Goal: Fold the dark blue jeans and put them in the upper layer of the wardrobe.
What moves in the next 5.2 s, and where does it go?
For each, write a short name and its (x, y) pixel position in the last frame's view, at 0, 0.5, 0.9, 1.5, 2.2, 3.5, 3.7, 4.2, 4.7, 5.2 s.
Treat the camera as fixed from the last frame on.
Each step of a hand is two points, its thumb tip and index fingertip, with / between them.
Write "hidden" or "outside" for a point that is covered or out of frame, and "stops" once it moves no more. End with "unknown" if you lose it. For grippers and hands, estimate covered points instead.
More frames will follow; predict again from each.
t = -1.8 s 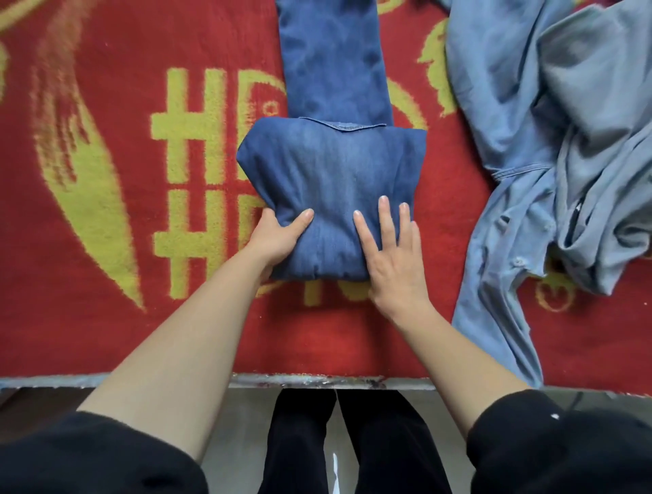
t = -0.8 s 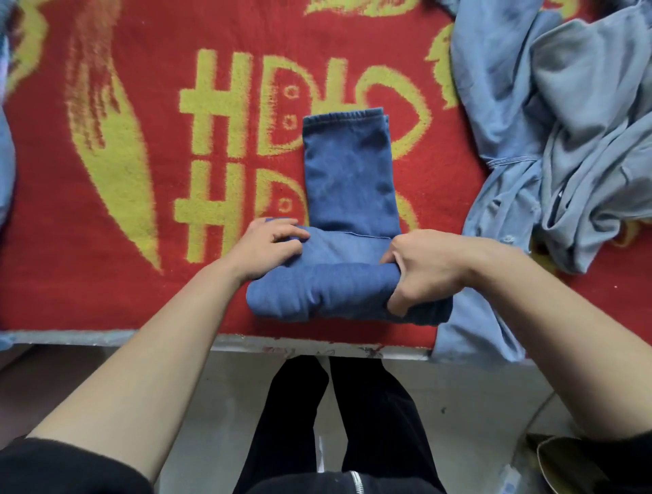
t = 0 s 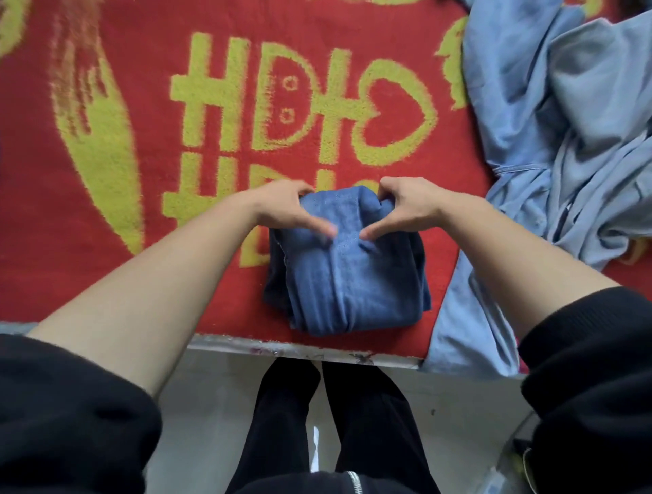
dark blue jeans: (349, 263) (351, 261) (352, 298) (290, 422) outside hidden hidden hidden hidden hidden
left hand: (338, 225)/(313, 197) (326, 246)/(299, 211) (314, 280)/(298, 251) (224, 410)/(237, 349) outside unknown
right hand: (363, 236)/(385, 210) (377, 224)/(339, 166) (369, 243)/(355, 221) (374, 423)/(355, 385) outside unknown

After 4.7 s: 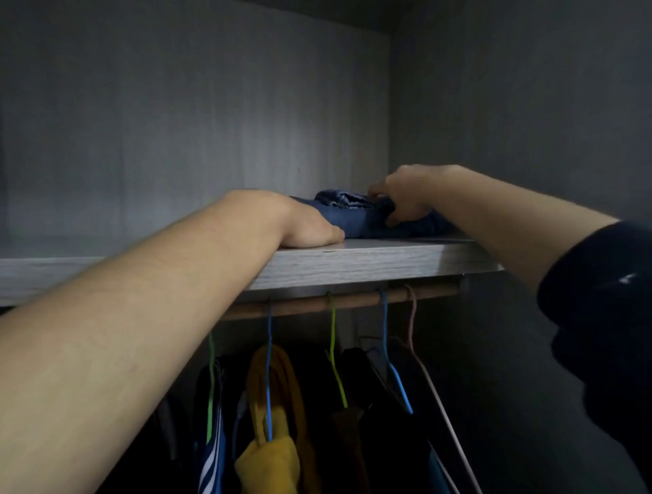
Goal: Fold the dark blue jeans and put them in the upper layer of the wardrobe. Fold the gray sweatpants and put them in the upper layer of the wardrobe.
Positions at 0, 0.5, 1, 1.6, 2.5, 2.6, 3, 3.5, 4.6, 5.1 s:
left hand: (342, 227)/(326, 215) (338, 233)/(313, 232) (328, 296)/(301, 254) outside unknown
right hand: (387, 225)/(371, 198) (386, 234)/(387, 213) (439, 319)/(458, 264) outside unknown

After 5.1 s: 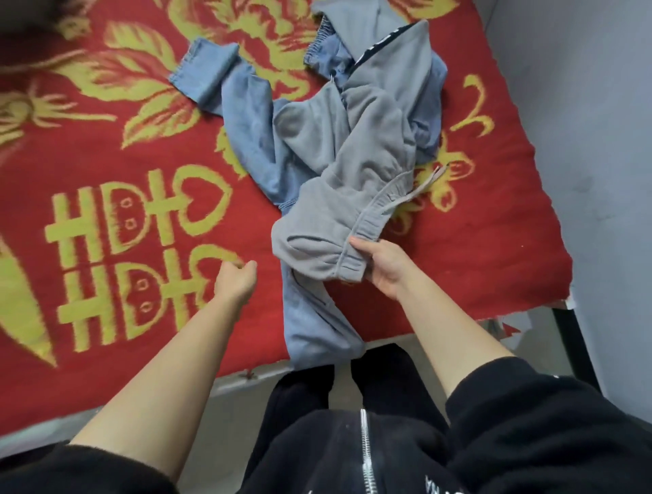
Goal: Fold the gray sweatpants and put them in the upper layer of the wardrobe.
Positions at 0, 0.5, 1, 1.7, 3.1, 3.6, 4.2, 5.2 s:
gray sweatpants: (357, 163) (317, 154) (205, 194) (206, 477) hidden hidden outside (144, 288)
left hand: (257, 261)/(251, 270) (258, 243)/(279, 227) unknown
right hand: (346, 246)/(343, 241) (342, 254)/(305, 259) (359, 247)/(352, 252) outside unknown

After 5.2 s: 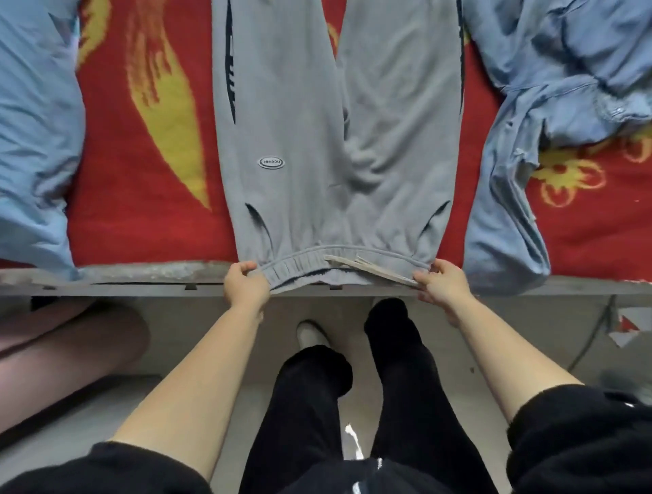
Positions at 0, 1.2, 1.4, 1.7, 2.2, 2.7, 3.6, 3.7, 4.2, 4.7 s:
gray sweatpants: (341, 138) (347, 156) (349, 154) (351, 151) (352, 142) (331, 135) (267, 134) (269, 133) (282, 155) (279, 126)
left hand: (254, 278)/(256, 265) (409, 251)/(404, 241) (404, 245)/(403, 239) (420, 208)/(400, 221) (434, 229)/(412, 217) (375, 218)/(368, 228) (243, 244)/(230, 239) (231, 221)/(224, 221) (234, 208)/(227, 227) (238, 154)/(228, 154)
right hand: (414, 276)/(414, 271) (447, 234)/(466, 245) (456, 235)/(457, 234) (451, 173)/(455, 171) (455, 164)/(450, 173) (390, 138)/(403, 115) (211, 170)/(225, 156) (242, 143)/(253, 128) (314, 218)/(319, 223) (325, 133)/(336, 119)

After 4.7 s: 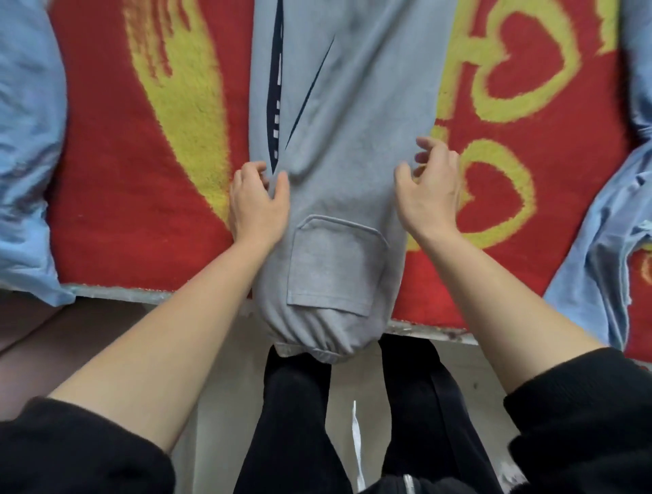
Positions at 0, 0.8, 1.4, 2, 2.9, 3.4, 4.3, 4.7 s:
gray sweatpants: (341, 143) (325, 97) (332, 76) outside (330, 47) (326, 103) (327, 213) (368, 324)
left hand: (281, 174)/(264, 167) (270, 96)/(262, 101) outside outside outside (272, 85)/(255, 64) (295, 344)/(289, 331) (336, 462)/(334, 449)
right hand: (406, 166)/(421, 143) outside outside outside outside (363, 72)/(385, 37) (364, 344)/(368, 335) (410, 449)/(406, 431)

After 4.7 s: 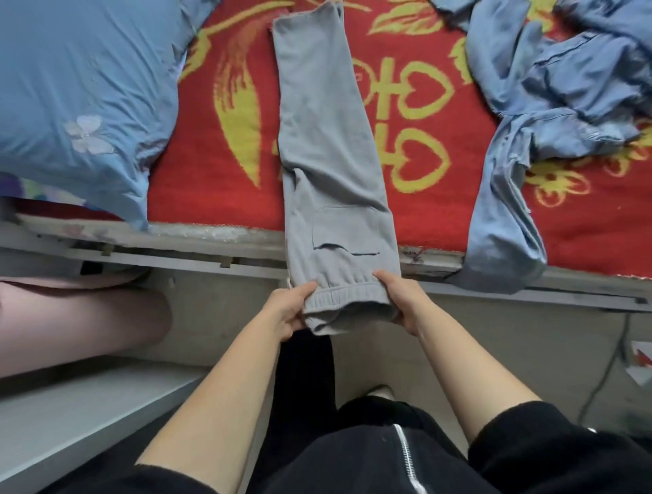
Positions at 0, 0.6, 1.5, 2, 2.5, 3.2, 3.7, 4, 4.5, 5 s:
gray sweatpants: (331, 168) (330, 166) (329, 167) (327, 180) (326, 175) (325, 177) (328, 176) (326, 171) (316, 102) (313, 91)
left hand: (319, 287)/(320, 293) (306, 222)/(290, 204) (304, 234)/(319, 207) (294, 224)/(295, 212) (284, 177)/(277, 186) (287, 175)/(280, 184) (331, 221)/(316, 192) (314, 228)/(316, 186) (275, 70)/(271, 66) (299, 80)/(288, 74)
right hand: (369, 271)/(372, 283) (371, 201)/(379, 190) (372, 231)/(354, 216) (368, 214)/(360, 199) (350, 159)/(364, 152) (353, 161)/(363, 158) (341, 228)/(341, 194) (335, 205)/(334, 187) (333, 40)/(338, 48) (333, 70)/(338, 60)

